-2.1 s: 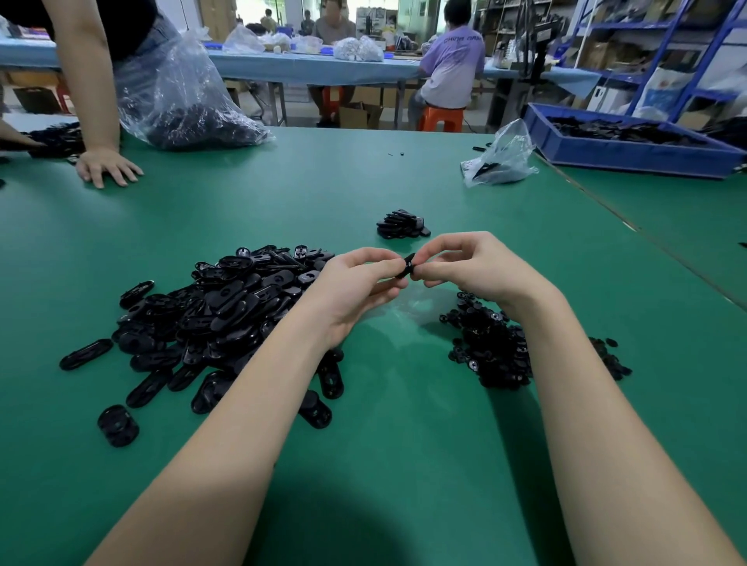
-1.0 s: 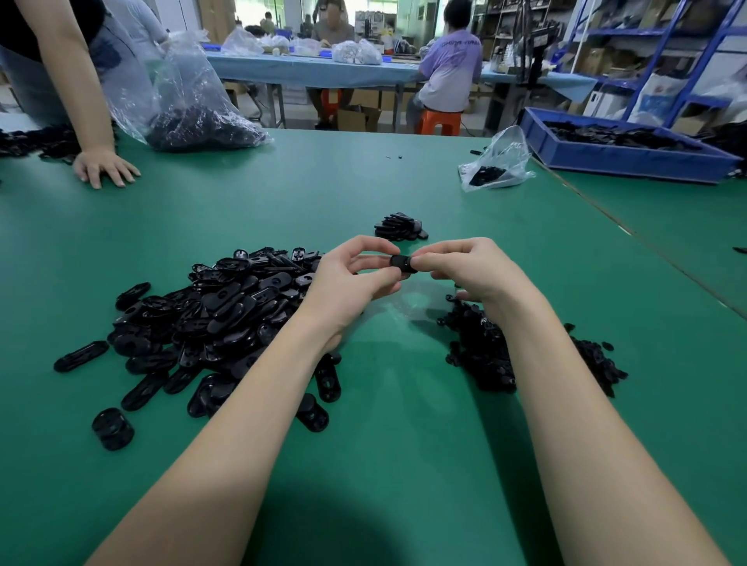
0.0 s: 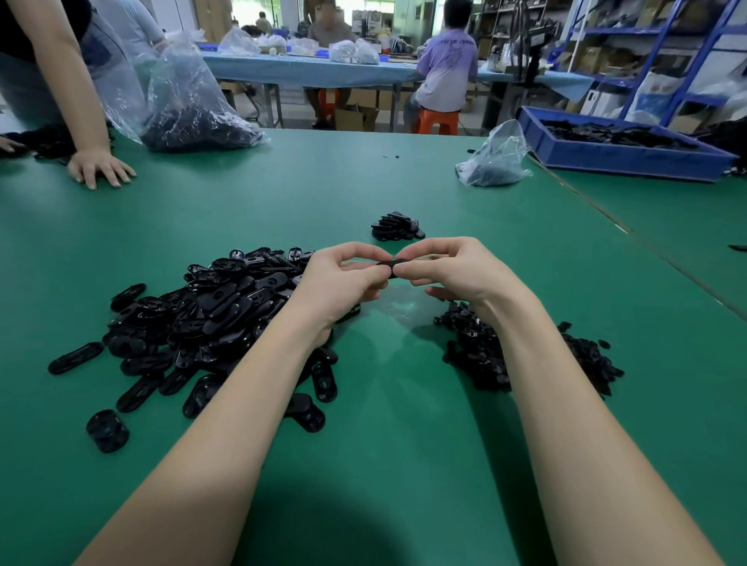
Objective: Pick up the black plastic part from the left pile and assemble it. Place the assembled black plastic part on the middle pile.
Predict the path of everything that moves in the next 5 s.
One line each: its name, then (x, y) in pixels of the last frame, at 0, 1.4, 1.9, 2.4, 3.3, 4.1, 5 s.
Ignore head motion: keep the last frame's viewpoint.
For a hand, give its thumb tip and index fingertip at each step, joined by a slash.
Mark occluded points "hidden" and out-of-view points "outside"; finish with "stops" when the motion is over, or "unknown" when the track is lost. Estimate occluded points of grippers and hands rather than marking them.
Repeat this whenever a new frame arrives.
black oval plastic part: (391, 266) (390, 265) (392, 259) (398, 207) hidden hidden hidden
black oval plastic part: hidden hidden hidden hidden (358, 303) (395, 289) (395, 275)
left hand: (388, 271)/(390, 262) (393, 274)/(392, 263) (383, 263)/(376, 250) (378, 277)/(379, 280) (358, 300)/(363, 295) (392, 289)/(404, 277) (391, 283)/(396, 265)
right hand: (391, 269)/(397, 264) (400, 272)/(407, 273) (398, 266)/(398, 258) (404, 207)/(406, 206) (400, 292)/(399, 272) (434, 324)/(428, 310) (417, 274)/(405, 272)

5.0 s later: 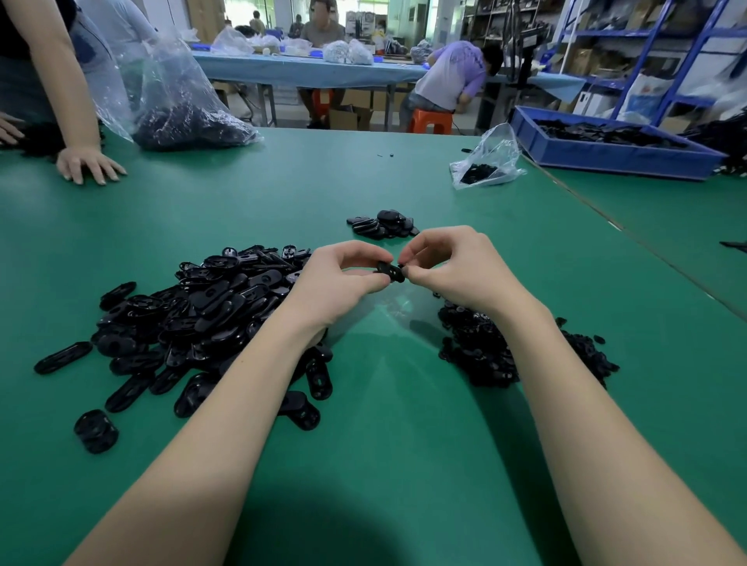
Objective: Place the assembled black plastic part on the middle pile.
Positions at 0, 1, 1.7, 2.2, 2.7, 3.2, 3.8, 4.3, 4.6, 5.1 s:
black oval plastic part: (390, 272) (386, 256) (381, 263) (386, 256) (391, 252) (398, 262) (396, 259) (393, 252) (384, 264) (380, 263)
left hand: (386, 280)/(391, 262) (380, 277)/(377, 252) (379, 270)/(379, 246) (382, 251)/(379, 248) (385, 254)/(383, 251) (392, 264)/(392, 261) (390, 262)/(389, 261) (385, 255)/(383, 241) (380, 267)/(370, 256) (381, 271)/(378, 260)
right hand: (412, 271)/(400, 269) (406, 258)/(406, 252) (392, 260)/(397, 255) (389, 255)/(387, 258) (394, 256)/(397, 257) (398, 272)/(401, 267) (394, 263)/(400, 262) (389, 250)/(394, 253) (386, 262)/(390, 256) (389, 264)/(396, 269)

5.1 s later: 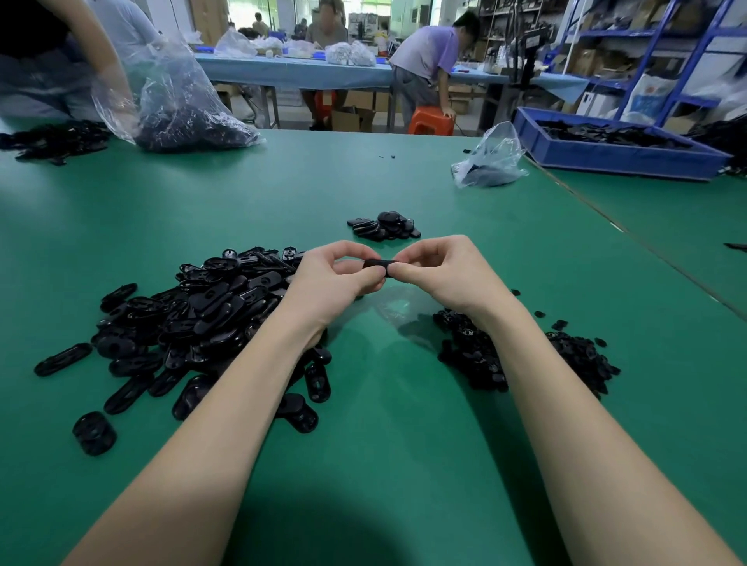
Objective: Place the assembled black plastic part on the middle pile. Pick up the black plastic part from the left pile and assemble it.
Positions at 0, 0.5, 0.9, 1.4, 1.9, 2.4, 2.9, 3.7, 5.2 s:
black oval plastic part: (379, 265) (376, 267) (375, 256) (380, 213) hidden hidden hidden hidden hidden
black oval plastic part: hidden hidden (354, 291) (354, 291) (354, 291) (364, 296) (376, 270) (381, 262) (391, 266)
left hand: (380, 273)/(377, 262) (379, 271)/(375, 265) (366, 261)/(360, 250) (330, 276)/(355, 271) (357, 289)/(356, 279) (364, 289)/(365, 284) (382, 265)/(375, 266) (380, 273)/(379, 248) (391, 277)/(393, 253)
right hand: (388, 266)/(395, 271) (386, 268)/(395, 274) (383, 263)/(385, 251) (381, 204)/(386, 202) (405, 250)/(401, 243) (437, 292)/(434, 286) (398, 271)/(396, 275) (398, 267)/(392, 262) (390, 264)/(413, 255)

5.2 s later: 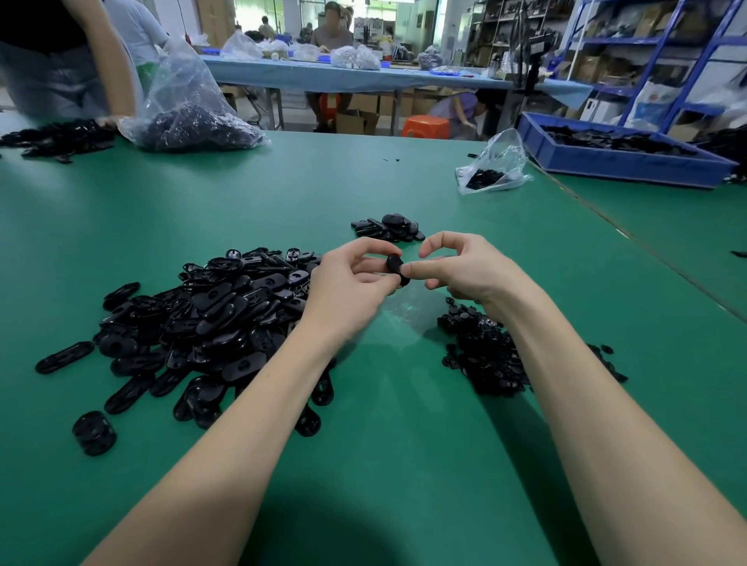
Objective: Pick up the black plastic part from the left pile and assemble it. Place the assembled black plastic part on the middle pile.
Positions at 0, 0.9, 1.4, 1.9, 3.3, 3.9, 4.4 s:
black oval plastic part: (397, 268) (389, 273) (380, 274) (386, 269) hidden hidden hidden
black oval plastic part: hidden hidden hidden hidden hidden (369, 302) (401, 301)
left hand: (397, 280)/(399, 256) (388, 280)/(384, 270) (385, 275)/(379, 268) (385, 273)/(377, 262) (370, 286)/(375, 284) (372, 298)/(375, 286) (405, 303)/(408, 291)
right hand: (396, 267)/(419, 258) (398, 276)/(400, 273) (388, 272)/(396, 273) (390, 279)/(393, 267) (406, 281)/(406, 283) (406, 284)/(405, 289) (439, 324)/(432, 314)

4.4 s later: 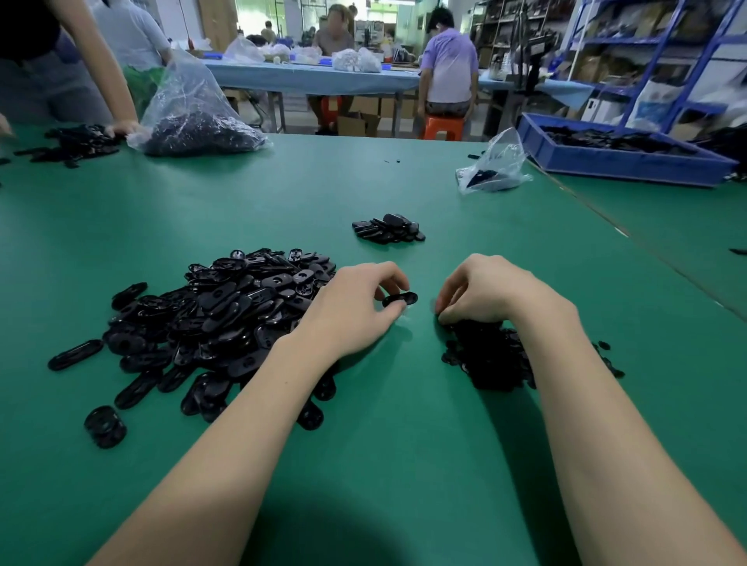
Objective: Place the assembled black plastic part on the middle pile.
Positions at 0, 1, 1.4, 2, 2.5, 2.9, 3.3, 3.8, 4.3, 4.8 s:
black oval plastic part: (400, 299) (403, 285) (400, 275) (402, 275) (400, 271) (397, 278) (395, 281) (389, 281) (410, 250) (394, 219)
left hand: (405, 300)/(407, 289) (394, 288)/(406, 273) (392, 289)/(395, 267) (399, 288)/(403, 266) (395, 280)/(401, 264) (394, 282)/(396, 273) (395, 289)/(396, 279) (391, 286)/(390, 277) (385, 271)/(382, 269) (399, 306)/(395, 305)
right hand: (439, 321)/(431, 311) (416, 279)/(416, 277) (410, 280)/(415, 276) (409, 274)/(410, 270) (401, 271)/(413, 272) (402, 282)/(411, 279) (403, 285)/(411, 285) (396, 284)/(407, 285) (414, 253)/(417, 248) (393, 214)/(399, 209)

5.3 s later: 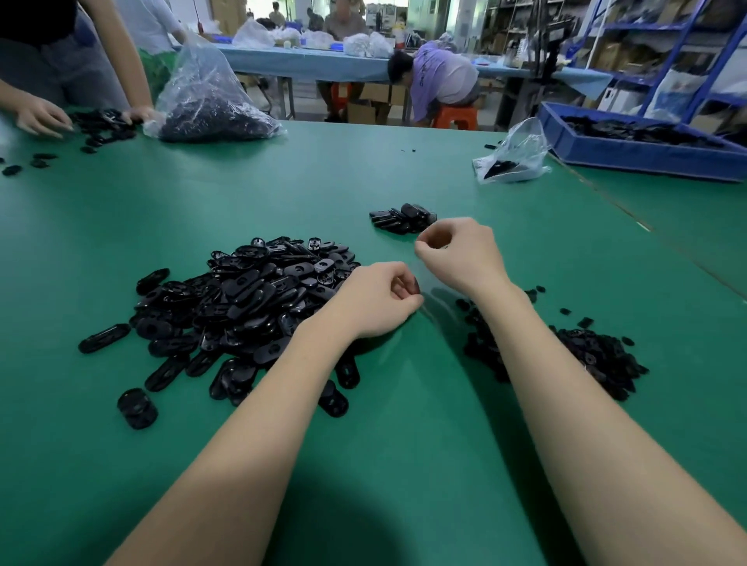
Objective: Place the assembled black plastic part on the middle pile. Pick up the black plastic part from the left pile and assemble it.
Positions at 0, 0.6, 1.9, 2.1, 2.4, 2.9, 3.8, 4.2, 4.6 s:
black oval plastic part: hidden (354, 282) (414, 277) (412, 275) (412, 263) (416, 262) (417, 255) stops
small round black plastic insert: hidden hidden hidden hidden (457, 301) (435, 297) stops
left hand: (419, 297)/(417, 296) (353, 286)/(358, 270) (411, 281)/(422, 274) (402, 281)/(418, 267) (415, 281)/(415, 256) (412, 267)/(412, 250) (411, 257)/(407, 246) (416, 262)/(410, 248) (416, 265)/(411, 249)
right hand: (419, 245)/(417, 250) (403, 282)/(401, 286) (460, 301)/(459, 293) (461, 300)/(461, 297) (429, 266)/(438, 265) (429, 257)/(424, 249) (431, 250)/(431, 246) (428, 254)/(431, 249) (423, 254)/(427, 250)

